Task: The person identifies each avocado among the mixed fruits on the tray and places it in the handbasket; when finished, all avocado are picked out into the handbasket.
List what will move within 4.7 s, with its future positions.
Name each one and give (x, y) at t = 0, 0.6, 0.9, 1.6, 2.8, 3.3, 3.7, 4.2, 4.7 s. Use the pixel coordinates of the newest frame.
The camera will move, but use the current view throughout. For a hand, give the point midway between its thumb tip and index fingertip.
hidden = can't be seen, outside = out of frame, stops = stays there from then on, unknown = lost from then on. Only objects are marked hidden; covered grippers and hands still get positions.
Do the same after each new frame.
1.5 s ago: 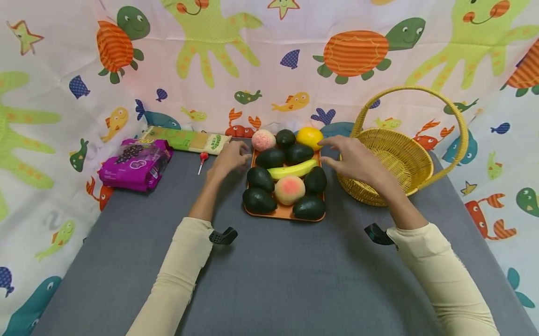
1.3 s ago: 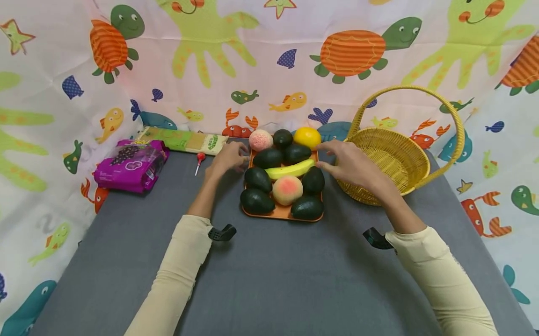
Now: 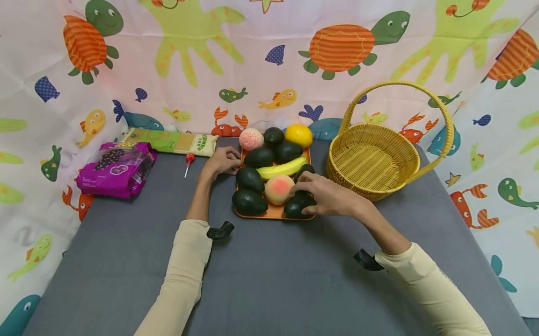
dark green avocado: (299, 206) (297, 207) (297, 207) (296, 207) (302, 197) (311, 183) (328, 163) (360, 134) (370, 127)
right hand: (298, 204) (295, 209) (295, 210) (294, 209) (299, 200) (306, 183) (323, 160) (357, 124) (369, 113)

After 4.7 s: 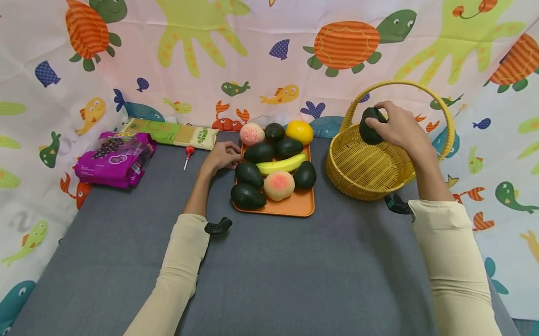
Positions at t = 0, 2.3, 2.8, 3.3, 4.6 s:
dark green avocado: (372, 126) hidden hidden (365, 146) (367, 144)

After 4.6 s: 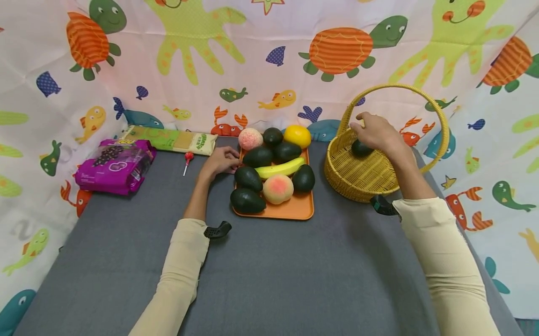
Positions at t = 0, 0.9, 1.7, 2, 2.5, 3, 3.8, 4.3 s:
dark green avocado: (303, 178) (303, 178) (303, 178) (302, 178) (302, 178) (306, 175) (309, 167) (320, 162)
right hand: (355, 120) (317, 143) (300, 168) (299, 170) (298, 174) (303, 170) (305, 167) (316, 160)

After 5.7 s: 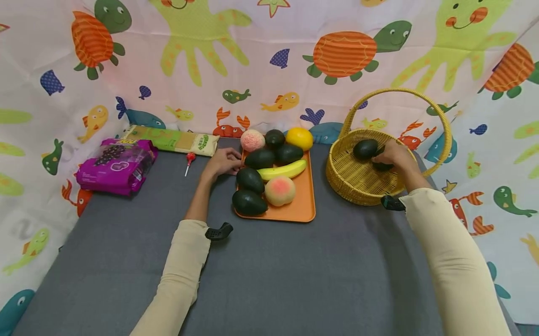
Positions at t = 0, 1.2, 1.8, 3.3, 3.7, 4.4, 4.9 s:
dark green avocado: (249, 203) (249, 203) (249, 203) (246, 205) (248, 185) (343, 120) (363, 138)
right hand: (381, 156) (366, 122) (278, 124) (241, 204) (244, 184) (342, 115) (361, 130)

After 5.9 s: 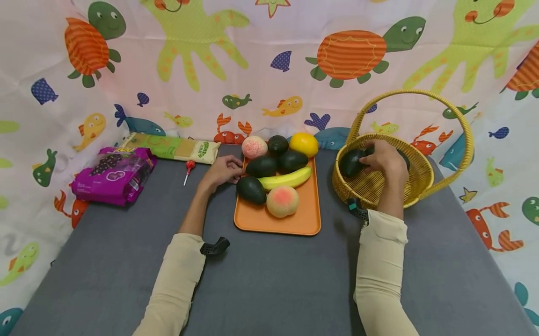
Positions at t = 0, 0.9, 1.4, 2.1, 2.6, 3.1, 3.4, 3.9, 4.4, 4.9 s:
dark green avocado: (251, 189) (251, 189) (251, 189) (251, 189) (249, 189) (247, 188) (246, 187) (254, 157) (286, 130) (330, 117)
right hand: (362, 154) (338, 139) (305, 145) (263, 169) (249, 185) (244, 190) (243, 187) (251, 155) (284, 130) (327, 114)

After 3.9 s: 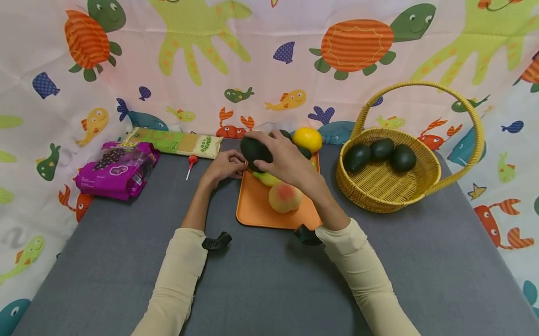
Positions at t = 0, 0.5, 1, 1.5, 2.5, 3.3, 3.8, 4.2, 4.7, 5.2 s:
dark green avocado: (256, 152) (288, 124) (334, 111) (373, 114) (398, 126) (379, 170) stops
right hand: (253, 150) (286, 124) (331, 108) (372, 105) (398, 118) (378, 167) (387, 162) (376, 136) (332, 124) (296, 144)

